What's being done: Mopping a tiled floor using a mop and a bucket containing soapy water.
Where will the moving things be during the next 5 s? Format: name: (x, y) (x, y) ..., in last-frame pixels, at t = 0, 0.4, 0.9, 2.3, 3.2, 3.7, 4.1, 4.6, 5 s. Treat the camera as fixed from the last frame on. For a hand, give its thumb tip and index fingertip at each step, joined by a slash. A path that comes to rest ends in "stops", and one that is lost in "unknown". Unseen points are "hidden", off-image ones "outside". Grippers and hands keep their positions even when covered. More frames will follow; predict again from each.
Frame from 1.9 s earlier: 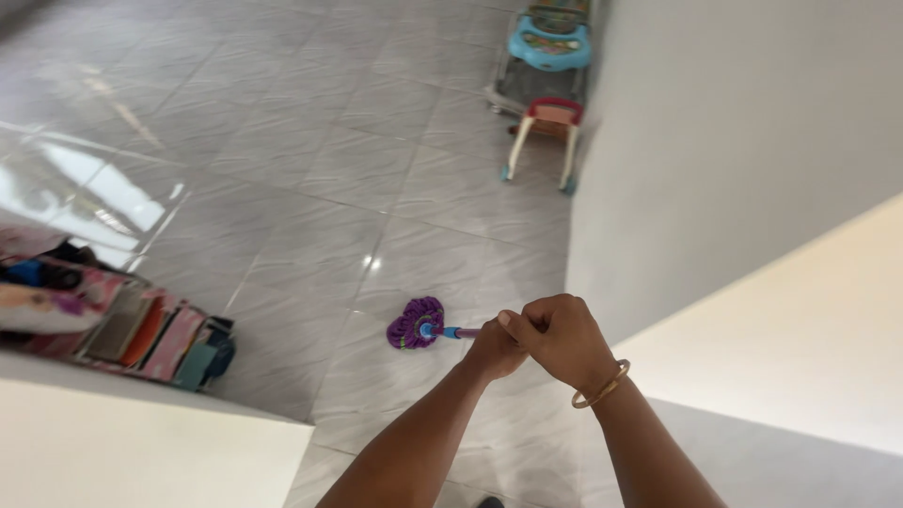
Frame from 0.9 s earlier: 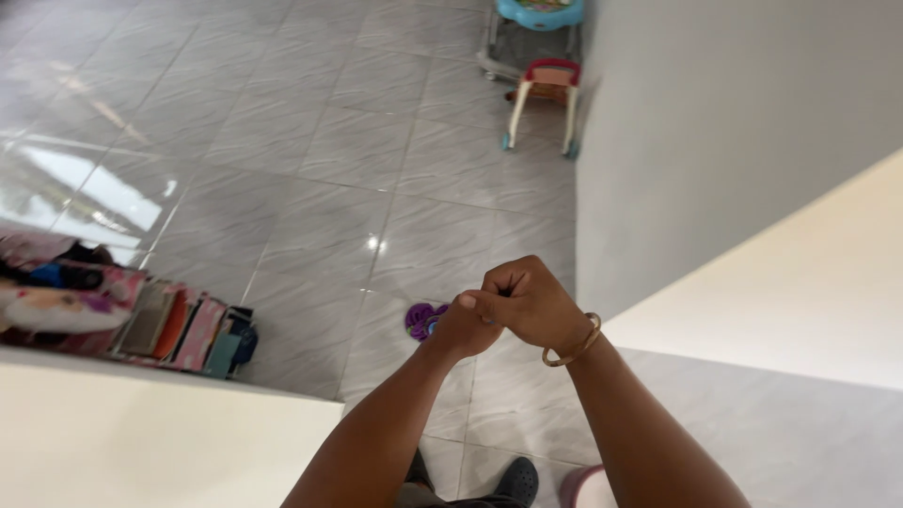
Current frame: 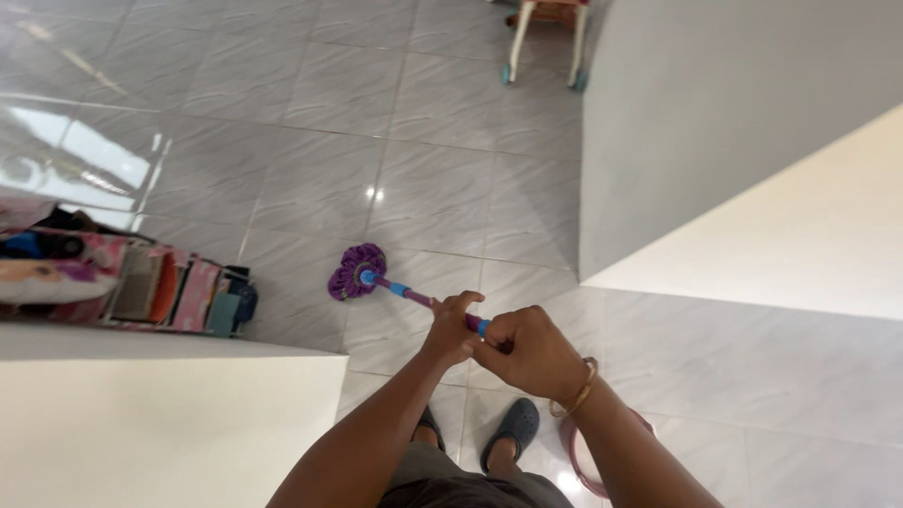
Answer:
purple mop with blue fittings: (384, 284) (547, 252) (618, 251) (547, 177) (530, 303) (530, 248) (517, 236) (495, 383) (443, 391)
left hand: (487, 338)/(481, 300) (611, 344)/(615, 326) (672, 365)/(670, 336) (561, 303)/(562, 255) (612, 376)/(602, 361) (585, 340)/(570, 326) (553, 330)/(548, 315) (618, 330)/(602, 325) (541, 340)/(530, 332)
right hand: (472, 348)/(507, 364) (616, 353)/(660, 383) (702, 380)/(728, 408) (573, 250)/(582, 275) (576, 381)/(616, 387) (549, 350)/(566, 355) (547, 340)/(547, 340) (591, 303)/(586, 306) (475, 418)/(492, 414)

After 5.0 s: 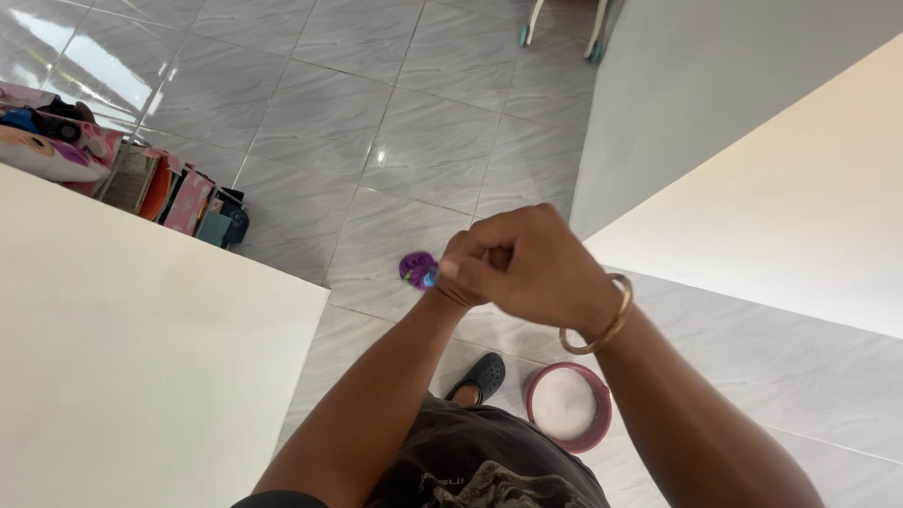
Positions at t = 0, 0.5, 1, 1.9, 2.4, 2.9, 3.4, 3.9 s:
purple mop with blue fittings: (425, 275) (403, 277) (417, 412) (549, 419) (554, 404) (546, 402) (546, 384) (547, 392)
left hand: (523, 257)/(514, 250) (486, 304)/(488, 287) (528, 368)/(527, 345) (660, 308)/(655, 283) (657, 304)/(653, 288) (661, 295)/(658, 259) (694, 270)/(666, 262) (695, 278)/(700, 257)
right hand: (449, 263)/(465, 271) (391, 309)/(412, 317) (420, 391)/(458, 395) (651, 280)/(623, 268) (653, 264)/(639, 266) (616, 268)/(608, 252) (665, 260)/(622, 260) (629, 259)/(626, 250)

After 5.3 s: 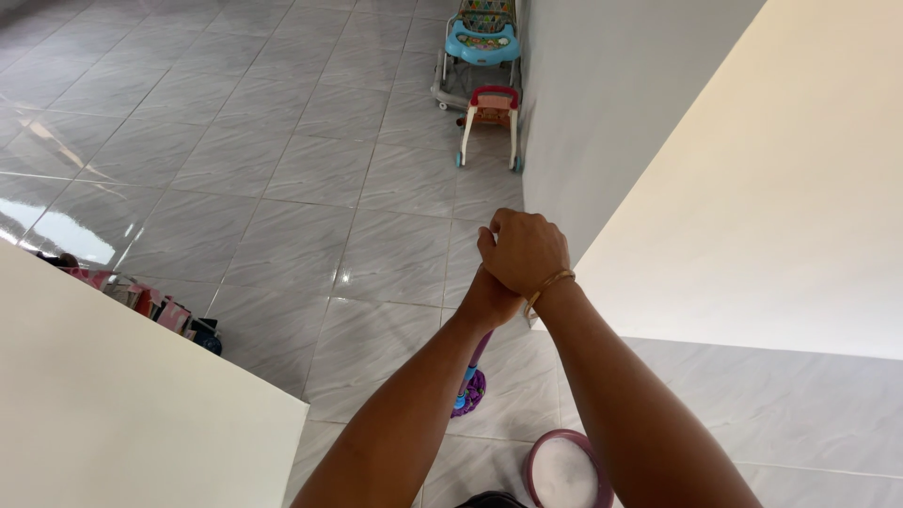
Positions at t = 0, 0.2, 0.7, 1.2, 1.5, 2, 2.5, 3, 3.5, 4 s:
purple mop with blue fittings: (470, 381) (468, 385) (453, 380) (317, 316) (291, 299) (306, 291) (437, 253) (483, 217) (352, 177) (257, 191)
left hand: (541, 277)/(539, 265) (536, 281)/(534, 268) (491, 323)/(490, 327) (401, 295)/(398, 292) (363, 295)/(363, 302) (399, 333)/(395, 332) (512, 302)/(514, 303) (507, 288)/(501, 288) (403, 235)/(388, 247) (339, 253)/(325, 244)
right hand: (483, 233)/(498, 237) (477, 237)/(492, 242) (430, 256)/(439, 264) (298, 270)/(317, 276) (299, 271)/(315, 278) (374, 309)/(381, 317) (470, 254)/(474, 256) (469, 237)/(484, 244) (344, 215)/(360, 217) (311, 224)/(318, 210)

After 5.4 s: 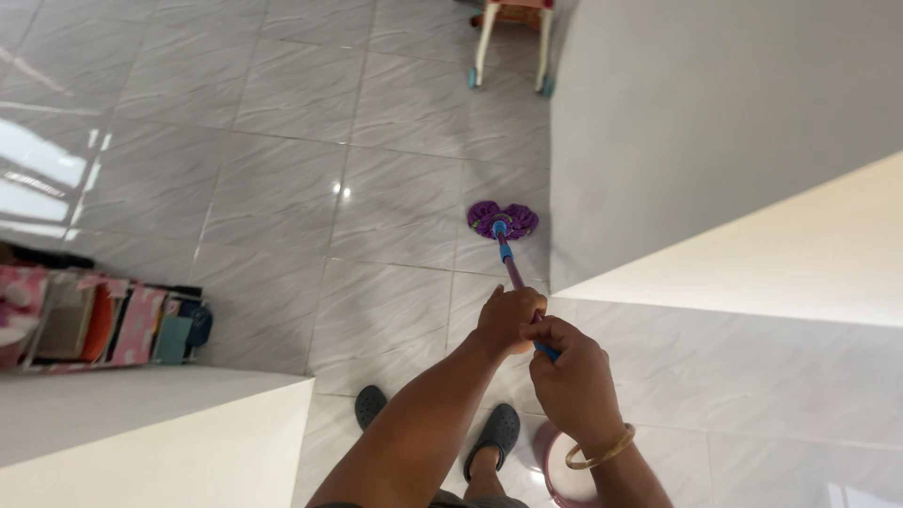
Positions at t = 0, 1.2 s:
purple mop with blue fittings: (502, 240) (277, 283)
left hand: (535, 329)/(536, 322) (385, 307)/(380, 299)
right hand: (544, 356)/(527, 331) (381, 334)/(356, 322)

